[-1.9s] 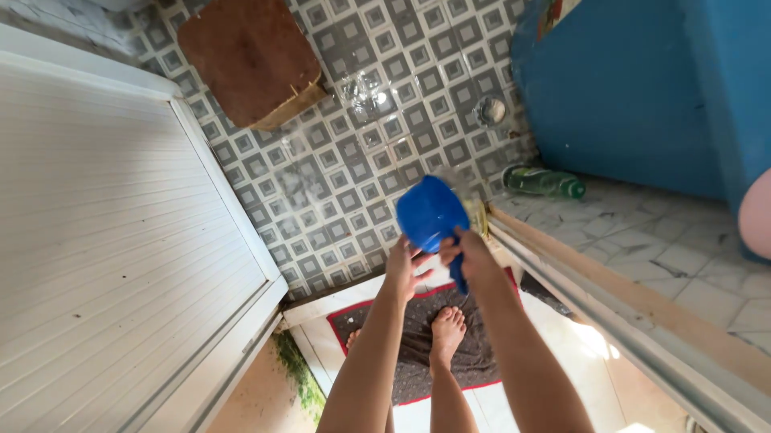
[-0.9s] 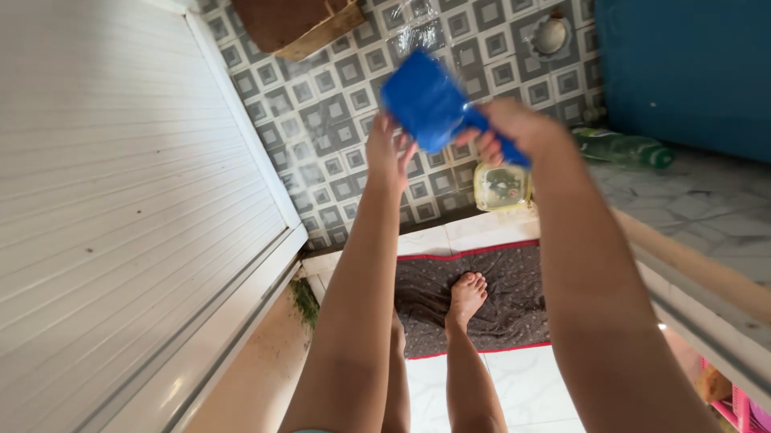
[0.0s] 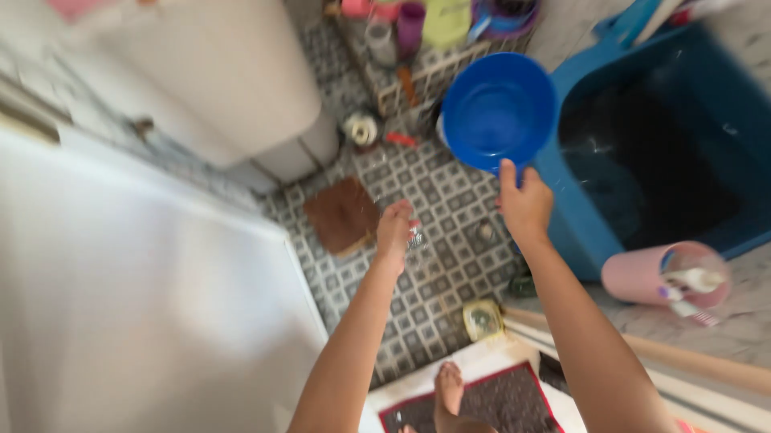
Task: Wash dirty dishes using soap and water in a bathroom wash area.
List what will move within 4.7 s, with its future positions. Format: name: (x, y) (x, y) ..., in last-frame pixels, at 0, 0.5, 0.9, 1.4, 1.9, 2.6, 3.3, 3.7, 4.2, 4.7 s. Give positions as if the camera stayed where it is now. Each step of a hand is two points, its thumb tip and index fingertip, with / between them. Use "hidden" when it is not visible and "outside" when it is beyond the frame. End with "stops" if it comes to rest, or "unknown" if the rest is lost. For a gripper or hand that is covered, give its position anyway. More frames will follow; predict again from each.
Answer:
blue plastic water dipper: (499, 113) (696, 164) (618, 182) (668, 104) (482, 50) outside outside (512, 44) (498, 99) (494, 109)
left hand: (405, 208)/(409, 203) (580, 133)/(577, 112) (570, 119)/(588, 94) (564, 115)/(553, 87) (429, 83)/(430, 92) (465, 83)/(468, 89) (471, 60)/(472, 67) (466, 91)/(462, 96) (458, 118)/(457, 102) (447, 103)/(434, 85)
right hand: (501, 163)/(503, 186) (645, 182)/(670, 212) (591, 201)/(605, 213) (655, 135)/(642, 144) (490, 82)/(484, 96) outside (503, 13)/(494, 33) (500, 61)/(491, 75) (485, 113)/(480, 119) (483, 125)/(479, 132)

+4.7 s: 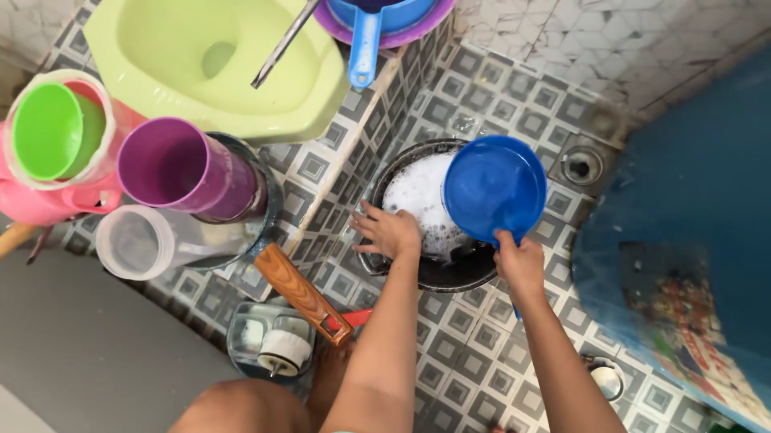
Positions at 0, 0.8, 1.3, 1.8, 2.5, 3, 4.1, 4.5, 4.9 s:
blue plastic water dipper: (494, 190) (452, 146) (455, 117) (456, 106) (465, 162) (415, 157) (434, 127) (433, 100) (470, 86)
black two-handled wok: (438, 216) (436, 214) (433, 221) (441, 216) (430, 206) (437, 215) (446, 205) (487, 243) (443, 252)
left hand: (399, 213)/(359, 202) (379, 207)/(360, 187) (374, 215)/(362, 195) (395, 219)/(367, 188) (374, 236)/(366, 230) (400, 241)/(383, 226) (420, 195)/(409, 181) (417, 233)/(419, 205) (391, 236)/(402, 193)
right hand: (499, 231)/(502, 248) (466, 180)/(470, 200) (464, 153)/(470, 173) (467, 145)/(471, 155) (472, 197)/(475, 211) (406, 204)/(409, 222) (441, 172)/(435, 189) (434, 153)/(427, 160) (458, 141)/(446, 146)

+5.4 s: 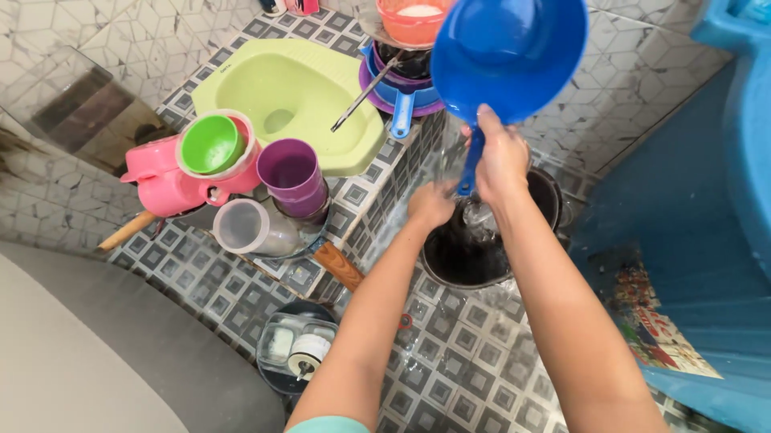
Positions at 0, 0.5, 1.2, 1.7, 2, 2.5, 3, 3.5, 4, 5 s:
blue plastic water dipper: (508, 58) (512, 61) (482, 86) (568, 41) (576, 31) outside (704, 18) outside outside outside
black two-handled wok: (484, 231) (461, 215) (465, 202) (469, 215) (483, 224) (501, 200) (517, 223) (527, 229) (500, 237) (497, 211)
left hand: (447, 202)/(457, 180) (447, 219)/(474, 200) (466, 205)/(498, 196) (466, 217)/(500, 204) (491, 230)/(524, 218) (508, 196)/(540, 171) (542, 197)/(561, 171) (481, 159)/(482, 153) (410, 219)/(413, 205) (421, 246)/(412, 220)
right hand: (482, 107)/(478, 109) (500, 115)/(493, 118) (480, 128)/(485, 121) (570, 89)/(571, 112) (558, 133)/(604, 98) (609, 141)/(641, 97) (731, 163)/outside outside outside (556, 247)/(547, 262)

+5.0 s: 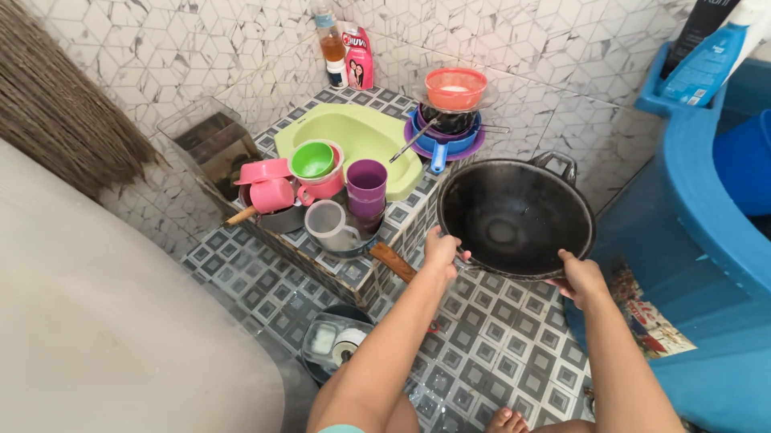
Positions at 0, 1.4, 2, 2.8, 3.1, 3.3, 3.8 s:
black two-handled wok: (516, 219) (519, 217) (503, 154) (331, 96) (330, 121) (329, 136) (329, 144)
left hand: (458, 241)/(451, 223) (460, 239)/(445, 218) (437, 188)/(432, 168) (283, 132)/(282, 122) (279, 154)/(276, 152) (275, 162)/(270, 160) (278, 169)/(269, 165)
right hand: (560, 250)/(554, 265) (564, 258)/(566, 260) (556, 188)/(556, 188) (365, 119)/(364, 119) (362, 141)/(359, 136) (359, 154)/(358, 152) (351, 162)/(352, 162)

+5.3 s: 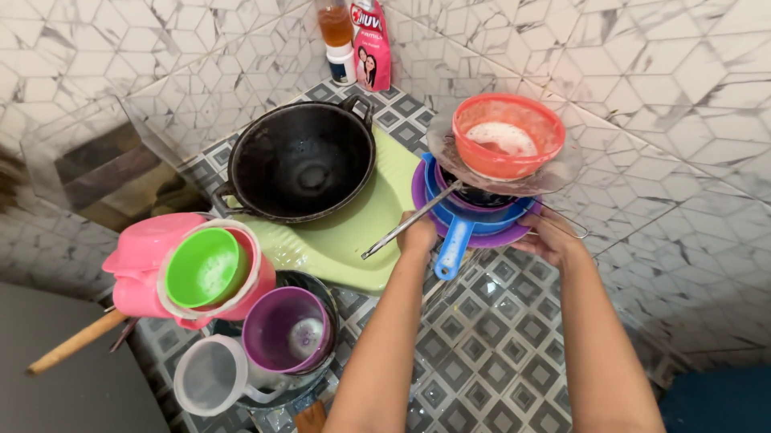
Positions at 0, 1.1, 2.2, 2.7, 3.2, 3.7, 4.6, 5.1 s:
stack of dishes with orange basket and purple plate: (492, 168) (520, 190) (589, 298) (555, 290) (556, 288) (560, 278) stops
wooden-handled frying pan loaded with cups: (267, 349) (267, 349) (267, 349) (267, 349) (267, 349) (267, 349) (303, 317) (310, 309)
pink mug with nested green cup: (214, 271) (214, 271) (214, 271) (214, 271) (214, 271) (214, 271) (214, 271) (269, 222)
left hand: (422, 214)/(419, 217) (455, 229)/(460, 229) (526, 303)/(506, 292) (502, 298)/(489, 288) (493, 302)/(475, 295) (529, 318)/(495, 309) (203, 338)/(224, 326) (261, 313)/(259, 305)
right hand: (520, 218)/(515, 208) (549, 234)/(557, 221) (604, 322)/(599, 319) (573, 318)/(565, 316) (598, 337)/(595, 333) (647, 305)/(655, 293) (333, 335)/(357, 338) (322, 353)/(316, 371)

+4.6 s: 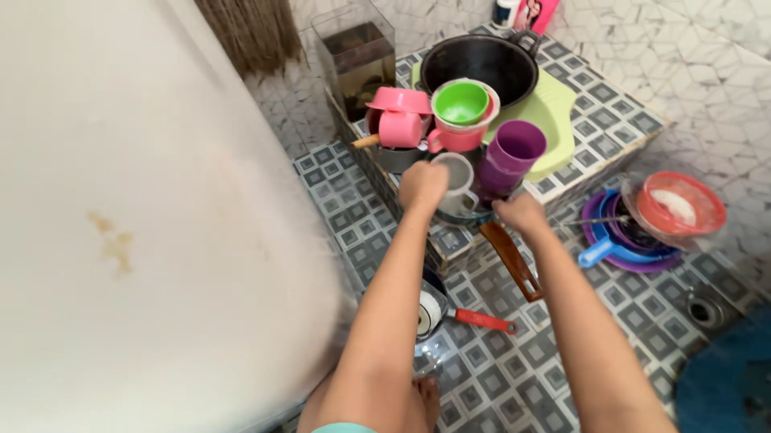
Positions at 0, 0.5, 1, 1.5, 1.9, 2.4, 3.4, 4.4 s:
wooden-handled frying pan loaded with cups: (475, 186) (467, 195) (507, 205) (630, 270) (661, 328) (647, 328) stops
pink mug with nested green cup: (463, 111) (461, 117) (505, 128) (637, 191) (669, 275) (606, 261) (544, 282) (586, 258)
left hand: (434, 165)/(434, 172) (434, 186)/(426, 185) (467, 191)/(468, 186) (584, 245)/(586, 238) (613, 298)/(617, 288) (606, 306)/(610, 303) (578, 277)/(583, 258) (560, 278)/(587, 256)
right hand: (493, 204)/(506, 214) (482, 216)/(475, 228) (532, 225)/(522, 248) (664, 299)/(653, 326) (685, 353)/(667, 371) (670, 354)/(657, 371) (720, 396)/(717, 400) (587, 289)/(600, 264)

